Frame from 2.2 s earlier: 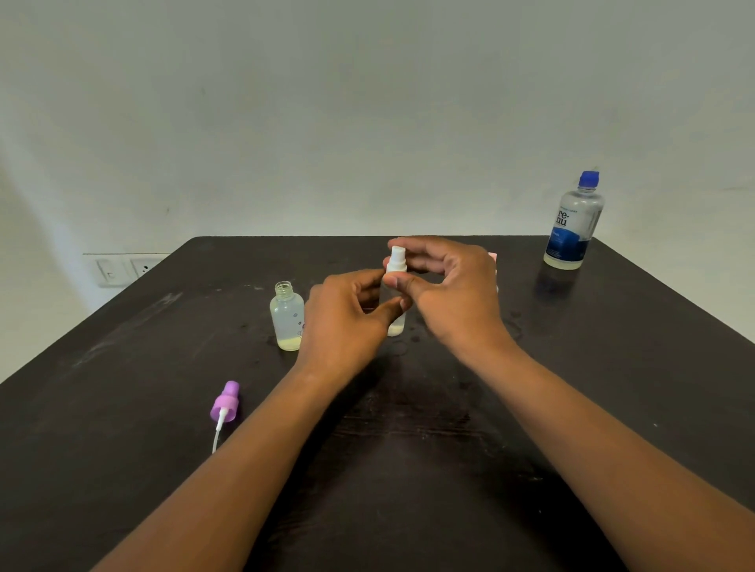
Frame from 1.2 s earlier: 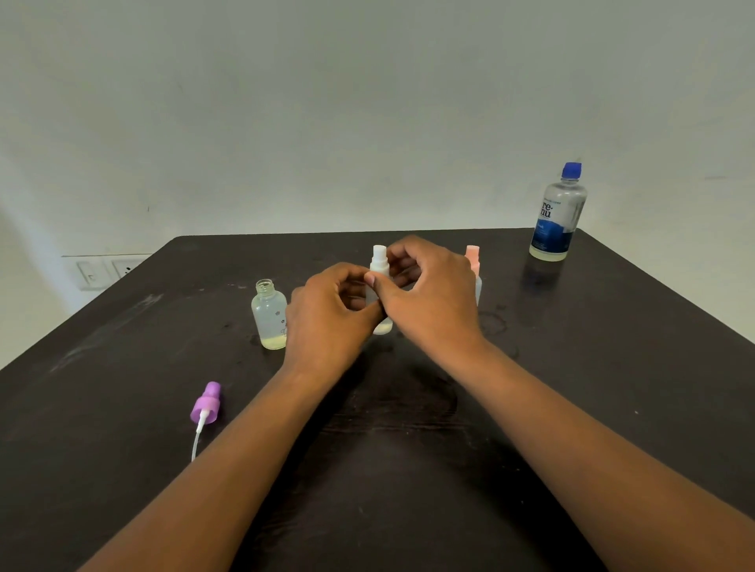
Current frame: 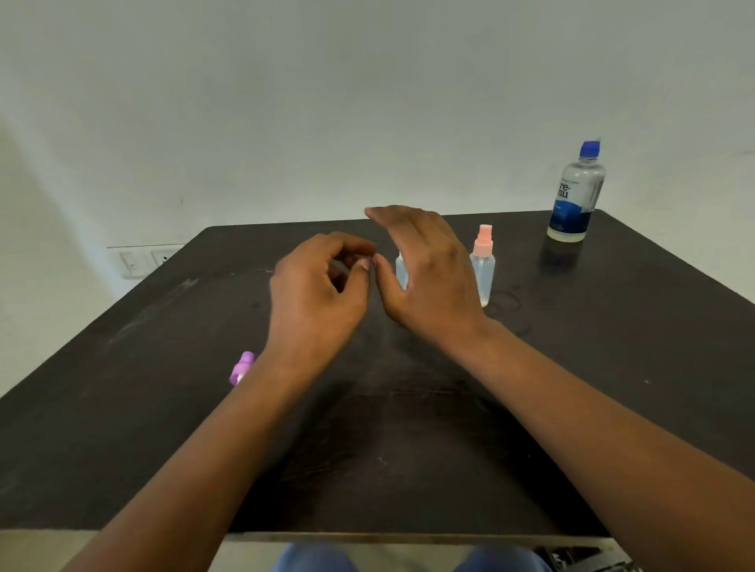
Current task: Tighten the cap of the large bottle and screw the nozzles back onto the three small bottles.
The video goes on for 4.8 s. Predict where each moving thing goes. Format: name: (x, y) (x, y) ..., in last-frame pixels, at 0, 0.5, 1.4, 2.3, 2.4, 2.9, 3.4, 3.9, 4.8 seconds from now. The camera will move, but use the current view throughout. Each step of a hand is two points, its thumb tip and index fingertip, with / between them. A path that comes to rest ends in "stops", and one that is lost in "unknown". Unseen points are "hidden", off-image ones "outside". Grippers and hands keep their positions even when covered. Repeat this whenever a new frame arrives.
small round clear bottle with yellowish liquid: (296, 293) (296, 293) hidden (334, 271) (357, 267) (393, 293) (393, 287) (388, 285) (386, 287)
purple spray nozzle with tube: (242, 369) (243, 368) (369, 256) (439, 184) (455, 178) (445, 185) (412, 217) (391, 237) (388, 245)
left hand: (361, 259)/(371, 247) (257, 357)/(229, 369) (363, 283)/(338, 250) (348, 266)/(330, 251) (367, 264)/(350, 248) (404, 296)/(387, 271) (407, 289)/(390, 263) (401, 282)/(388, 262) (401, 280)/(388, 260)
right hand: (377, 256)/(377, 211) (323, 319)/(317, 293) (356, 257)/(368, 232) (424, 177)/(455, 169) (440, 168)/(472, 161) (435, 181)/(460, 170) (403, 216)/(421, 198) (380, 243)/(395, 219) (388, 244)/(393, 233)

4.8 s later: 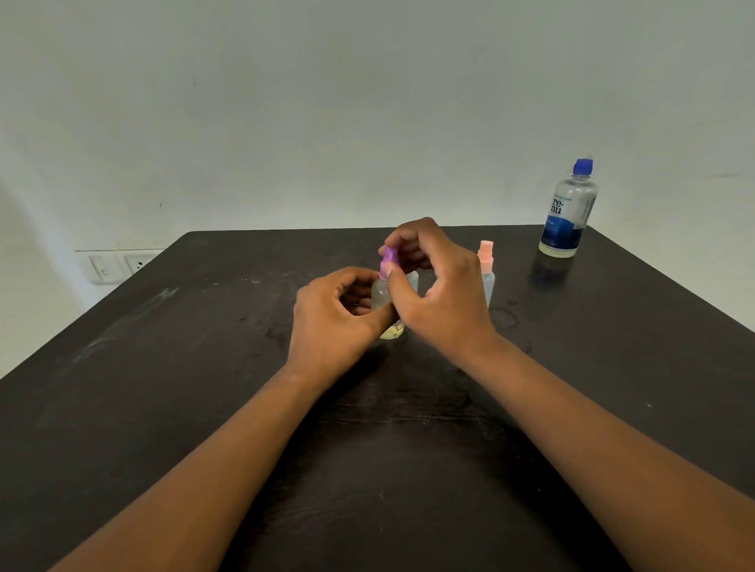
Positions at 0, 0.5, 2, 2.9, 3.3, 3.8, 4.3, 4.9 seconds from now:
small spray bottle with white nozzle: (412, 282) (412, 282) (412, 282) (412, 282) (412, 282) (412, 282) (404, 284) (379, 238)
small round clear bottle with yellowish liquid: (386, 304) (386, 304) (385, 304) (387, 299) (387, 296) (372, 290) (359, 298) (335, 259)
purple spray nozzle with tube: (388, 261) (390, 260) (390, 260) (389, 252) (393, 250) (372, 249) (359, 260) (329, 225)
left hand: (400, 297)/(386, 275) (395, 297)/(386, 274) (399, 295)/(388, 271) (396, 299)/(381, 271) (400, 300)/(383, 270) (386, 286)/(368, 260) (373, 291)/(352, 268) (347, 258)/(331, 232)
right hand: (388, 259)/(394, 247) (387, 266)/(397, 249) (380, 270)/(392, 244) (378, 268)/(377, 234) (378, 263)/(383, 232) (411, 237)/(419, 208) (391, 280)/(407, 262) (366, 257)/(380, 237)

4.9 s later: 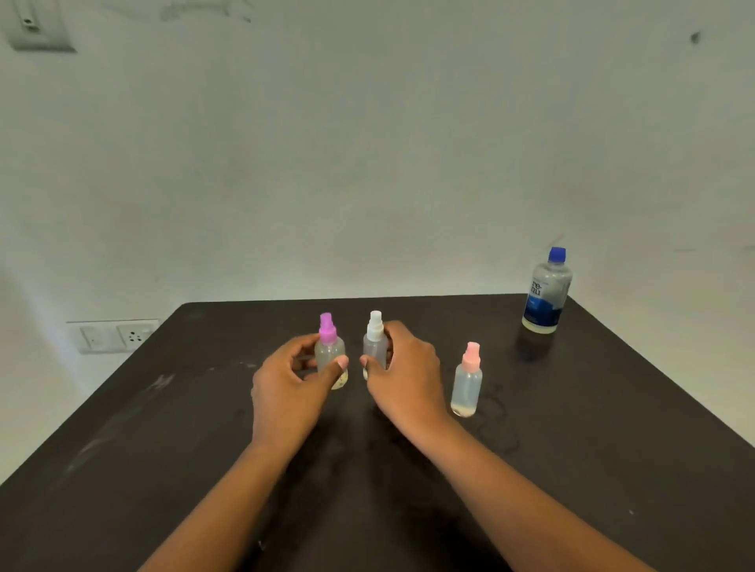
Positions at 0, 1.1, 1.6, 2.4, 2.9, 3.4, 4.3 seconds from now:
small spray bottle with white nozzle: (374, 347) (316, 301) stops
small round clear bottle with yellowish liquid: (332, 361) (271, 311) stops
purple spray nozzle with tube: (327, 329) (268, 288) stops
small spray bottle with pink nozzle: (467, 382) (467, 382) (467, 382) (467, 382) (460, 371) (392, 314) (377, 299)
left hand: (343, 360)/(328, 334) (276, 310)/(265, 296) (282, 323)/(264, 304) (431, 386)/(435, 355) (425, 385)/(427, 354) (380, 385)/(346, 359) (380, 379)/(344, 350)
right hand: (361, 355)/(375, 334) (309, 309)/(321, 292) (317, 318)/(337, 289) (467, 378)/(489, 343) (449, 377)/(465, 359) (383, 318)/(394, 308) (370, 304)/(381, 295)

